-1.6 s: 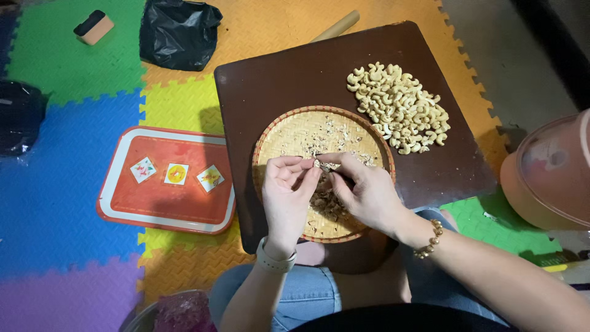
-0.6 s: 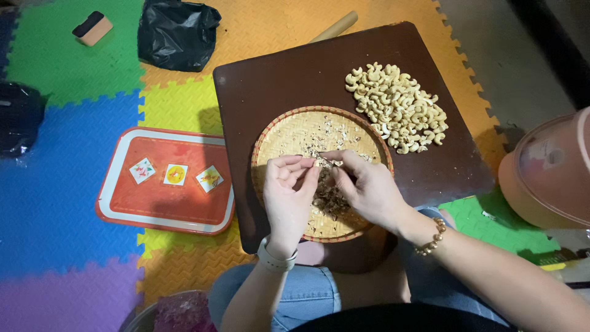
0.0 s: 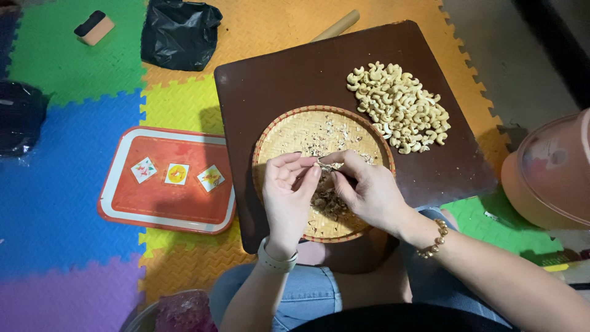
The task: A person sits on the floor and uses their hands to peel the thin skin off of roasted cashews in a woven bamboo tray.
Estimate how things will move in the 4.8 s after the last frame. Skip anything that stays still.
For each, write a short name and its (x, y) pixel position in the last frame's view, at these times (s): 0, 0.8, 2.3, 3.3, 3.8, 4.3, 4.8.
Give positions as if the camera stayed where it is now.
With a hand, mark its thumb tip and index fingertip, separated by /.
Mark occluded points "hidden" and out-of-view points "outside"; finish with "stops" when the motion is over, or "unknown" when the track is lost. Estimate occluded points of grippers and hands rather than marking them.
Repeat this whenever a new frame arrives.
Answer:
left hand: (318, 168)/(298, 155) (314, 167)/(297, 155) (311, 164)/(294, 152) (316, 168)/(297, 144) stops

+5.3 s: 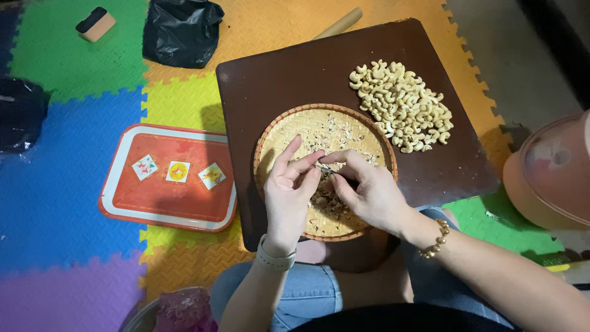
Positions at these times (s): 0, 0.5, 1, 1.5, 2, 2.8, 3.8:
cashew nut: (317, 164) (318, 163) (317, 163) (318, 162) (318, 163) (316, 161) (320, 179)
small metal peeling knife: (329, 170) (334, 168) (334, 166) (334, 164) (332, 169) (330, 167) (331, 183)
left hand: (320, 172)/(300, 138) (318, 169)/(298, 139) (319, 169)/(297, 142) (316, 168)/(295, 140) (319, 168)/(294, 136) (315, 167)/(291, 142) (319, 184)/(303, 164)
right hand: (335, 180)/(323, 163) (336, 177)/(323, 162) (335, 176)/(324, 163) (339, 173)/(327, 158) (337, 177)/(325, 158) (335, 176)/(325, 159) (336, 192)/(326, 175)

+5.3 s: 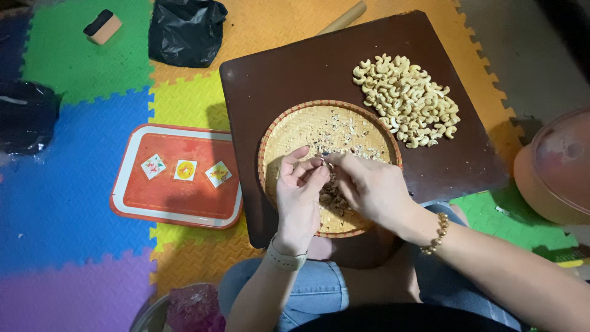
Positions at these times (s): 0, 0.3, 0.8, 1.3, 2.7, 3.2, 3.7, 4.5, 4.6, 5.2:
left hand: (326, 169)/(305, 150) (321, 167)/(301, 148) (322, 167)/(301, 151) (322, 166)/(303, 150) (318, 166)/(309, 154) (321, 167)/(311, 155) (324, 165)/(312, 155) (323, 165)/(310, 153) (323, 166)/(312, 153) (322, 167)/(316, 156)
right hand: (341, 169)/(331, 164) (344, 171)/(327, 153) (341, 174)/(327, 158) (343, 170)/(330, 151) (340, 175)/(328, 158) (341, 174)/(328, 157) (342, 174)/(329, 158) (343, 173)/(329, 156) (343, 174)/(327, 156) (342, 172)/(323, 154)

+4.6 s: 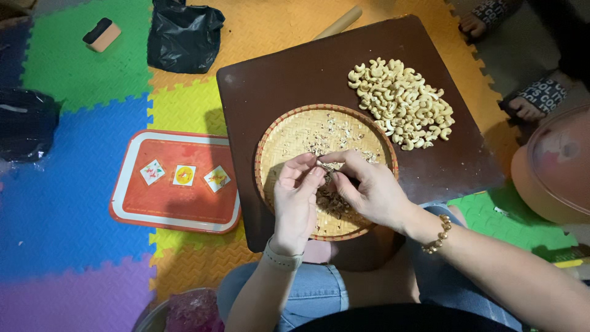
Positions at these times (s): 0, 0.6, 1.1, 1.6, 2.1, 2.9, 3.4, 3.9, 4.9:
left hand: (319, 169)/(308, 157) (318, 170)/(312, 160) (315, 168)/(313, 158) (320, 168)/(316, 157) (319, 166)/(314, 161) (321, 167)/(317, 163) (320, 168)/(315, 162) (321, 170)/(316, 167) (318, 168)/(311, 169)

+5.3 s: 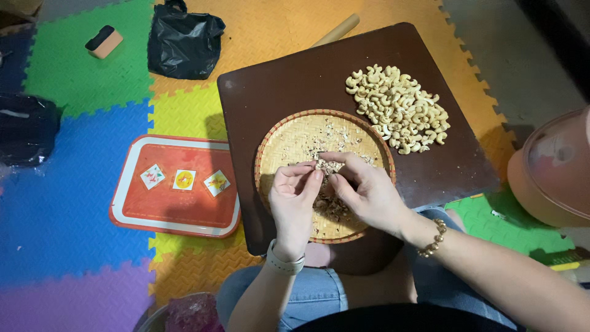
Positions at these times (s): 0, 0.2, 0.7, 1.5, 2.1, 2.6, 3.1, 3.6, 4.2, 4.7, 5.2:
cashew nut: (319, 166) (327, 170) (331, 170) hidden hidden hidden hidden hidden hidden hidden hidden
small metal peeling knife: (332, 168) (334, 163) (339, 163) (369, 146) (393, 133) (363, 160) (337, 167) stops
left hand: (319, 172)/(308, 171) (327, 176)/(317, 171) (331, 178)/(321, 171) (319, 176)/(324, 173) (307, 174)/(309, 169) (310, 193)/(311, 189) (314, 174)/(314, 167) (314, 172)/(309, 164) (316, 171)/(308, 167) stops
right hand: (336, 178)/(322, 159) (334, 168)/(326, 161) (335, 171)/(333, 154) (401, 127)/(405, 121) (383, 139)/(380, 118) (358, 170)/(350, 150) (346, 167)/(324, 156) (334, 176)/(317, 155) (334, 173)/(319, 155) (337, 173)/(322, 159) (338, 172)/(325, 162)

